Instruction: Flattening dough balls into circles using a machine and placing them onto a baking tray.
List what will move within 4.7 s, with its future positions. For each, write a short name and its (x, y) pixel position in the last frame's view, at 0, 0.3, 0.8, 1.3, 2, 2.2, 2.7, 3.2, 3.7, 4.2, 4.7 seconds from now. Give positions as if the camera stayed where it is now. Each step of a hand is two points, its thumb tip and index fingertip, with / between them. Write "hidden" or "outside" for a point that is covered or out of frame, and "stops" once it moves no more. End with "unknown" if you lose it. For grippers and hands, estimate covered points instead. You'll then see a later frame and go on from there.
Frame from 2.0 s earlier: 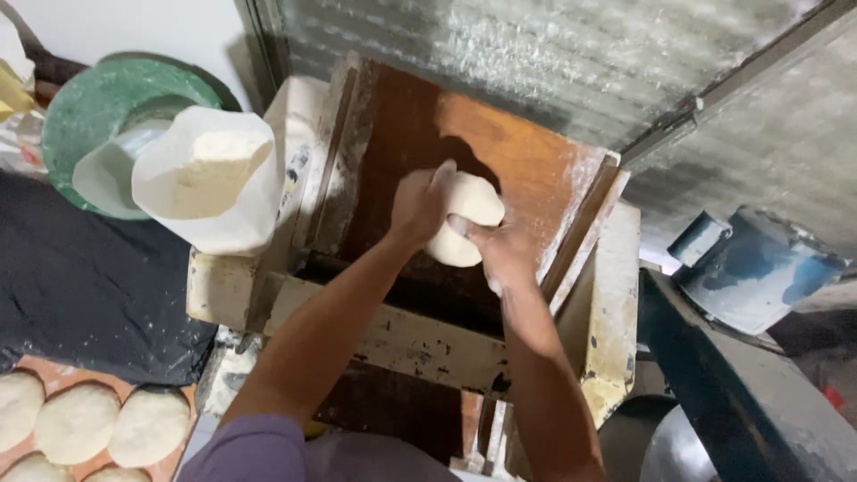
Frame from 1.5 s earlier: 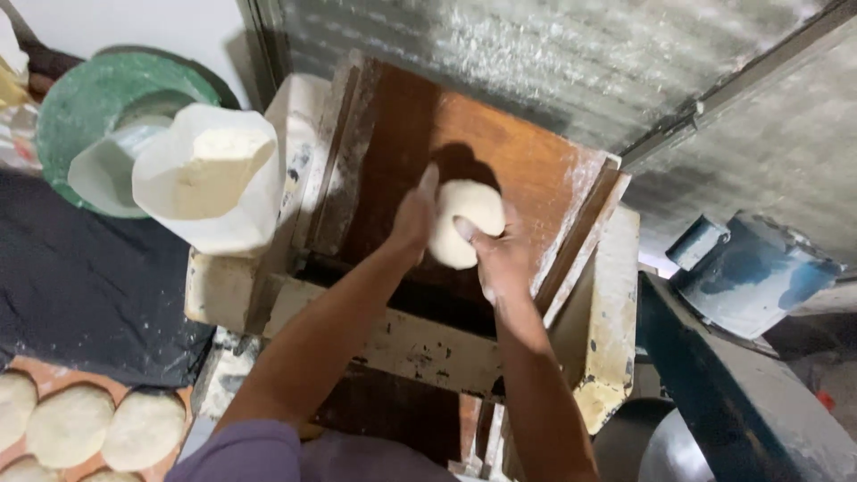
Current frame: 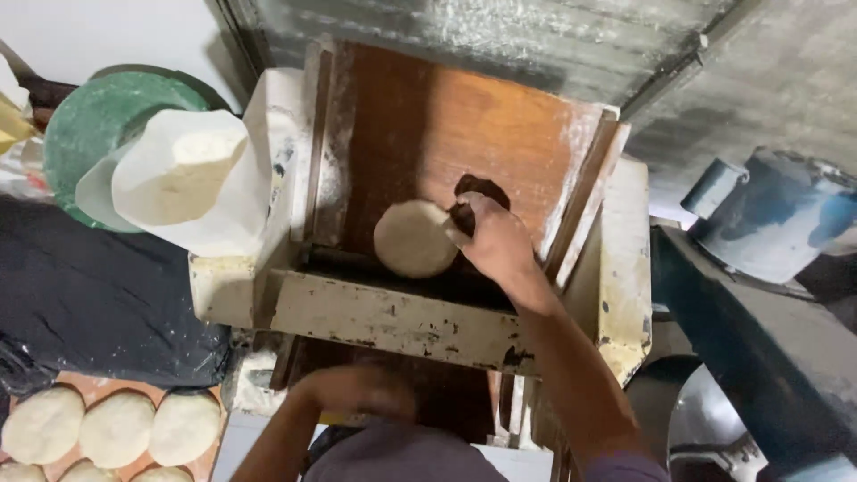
large dough round: (415, 238) (404, 258) (380, 347) (402, 360) (403, 251) (403, 251) (380, 389) (435, 210) (398, 240) (398, 340) outside
left hand: (395, 403)/(403, 399) (335, 305)/(363, 280) (336, 347)/(349, 319) (352, 405)/(355, 382) (382, 326)/(394, 331) (371, 317)/(392, 315) (332, 381)/(370, 368) (287, 357)/(338, 331) (354, 319)/(382, 307) (346, 335)/(377, 316) outside
right hand: (447, 230)/(463, 201) (436, 415)/(415, 386) (428, 309)/(412, 303) (455, 339)/(437, 293) (416, 345)/(404, 330) (421, 388)/(411, 365) (422, 379)/(419, 351) (450, 173)/(439, 141) (443, 341)/(428, 305) (468, 324)/(441, 320) outside

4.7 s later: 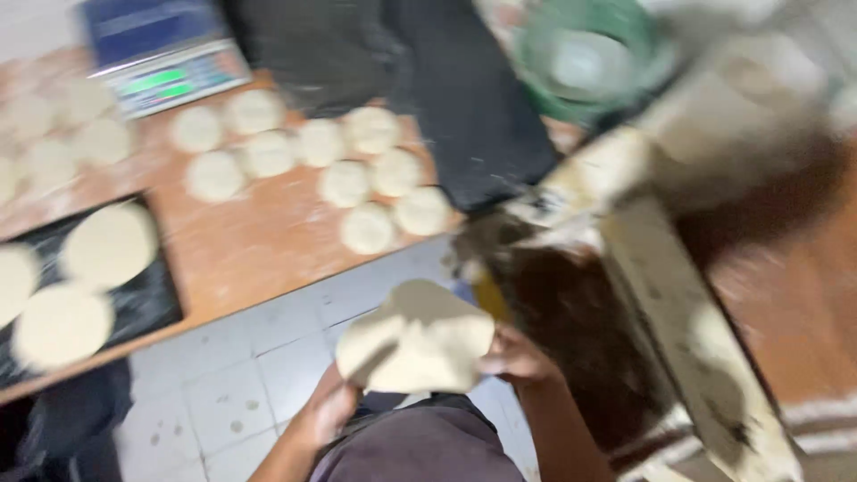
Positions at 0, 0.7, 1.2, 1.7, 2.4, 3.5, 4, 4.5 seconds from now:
large dough round: (415, 340) (57, 442) outside outside outside outside stops
medium dough round: (11, 281) (11, 281) (11, 281) (11, 281) (11, 281) (11, 281) (11, 281) outside
left hand: (364, 379)/(386, 337) (27, 471)/(65, 440) outside outside outside outside outside outside
right hand: (484, 351)/(452, 317) (101, 372)/(113, 382) outside outside outside outside (38, 251)/(37, 233) (7, 257)/(20, 248)

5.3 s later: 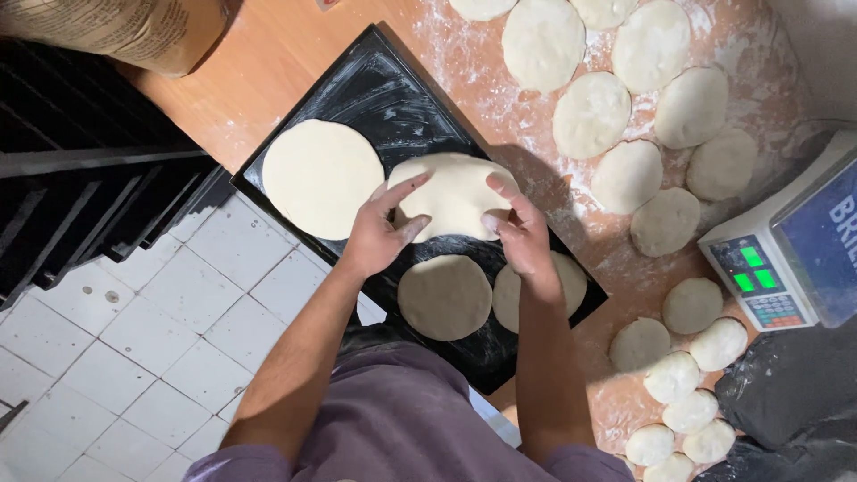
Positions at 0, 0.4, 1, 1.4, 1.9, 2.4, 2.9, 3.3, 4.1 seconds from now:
left hand: (429, 223)/(426, 174) (422, 222)/(414, 173) (412, 239)/(406, 191) (401, 235)/(401, 205) (420, 184)/(401, 147) (404, 176)/(399, 159) (391, 230)/(395, 216) (423, 248)/(427, 239) (413, 217)/(389, 214)
right hand: (484, 219)/(488, 181) (471, 216)/(477, 178) (465, 234)/(472, 190) (476, 224)/(482, 201) (465, 197)/(467, 174) (456, 174)/(465, 141) (454, 217)/(452, 204) (438, 249)/(442, 236) (490, 220)/(504, 207)

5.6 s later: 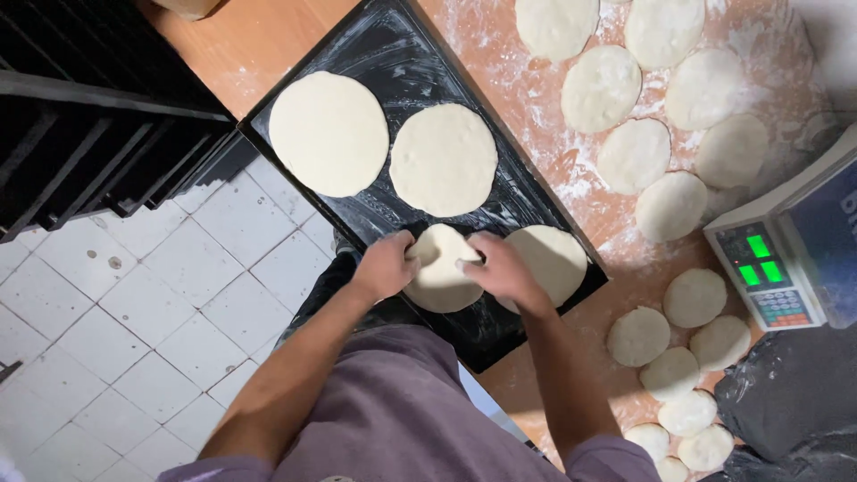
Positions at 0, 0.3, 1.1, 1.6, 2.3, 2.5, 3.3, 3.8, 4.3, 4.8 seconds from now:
left hand: (414, 260)/(407, 247) (416, 264)/(420, 233) (400, 265)/(415, 237) (431, 241)/(419, 223) (417, 249)/(424, 223) (446, 247)/(456, 238) (458, 245)/(478, 235) (418, 273)/(443, 271) (405, 249)/(416, 244) (423, 260)/(441, 252)
right hand: (464, 263)/(474, 249) (464, 262)/(469, 243) (471, 248)/(483, 230) (464, 248)/(476, 228) (479, 271)/(500, 250) (465, 300)/(484, 295) (467, 296)/(488, 298) (457, 303)/(475, 304) (422, 266)/(454, 241) (468, 318)/(495, 315)

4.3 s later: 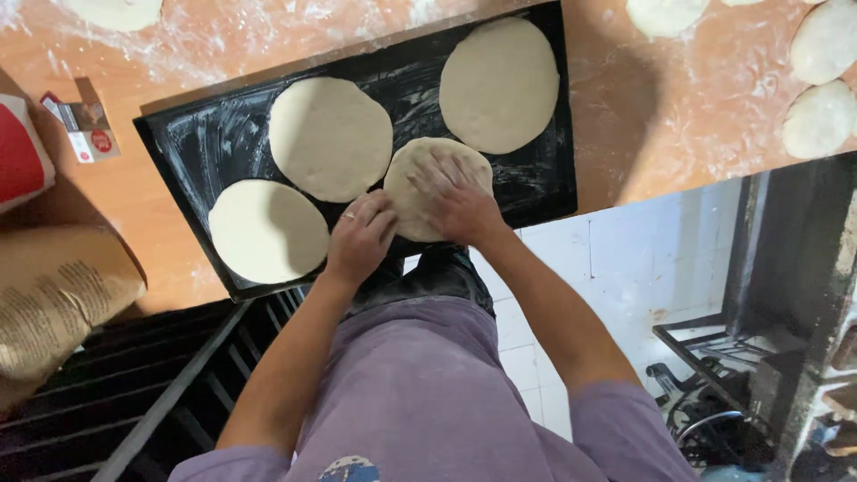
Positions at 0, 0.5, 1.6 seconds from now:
left hand: (395, 226)/(393, 215) (414, 214)/(414, 193) (399, 294)/(399, 289)
right hand: (426, 214)/(413, 172) (498, 199)/(508, 171) (566, 131)/(578, 135)

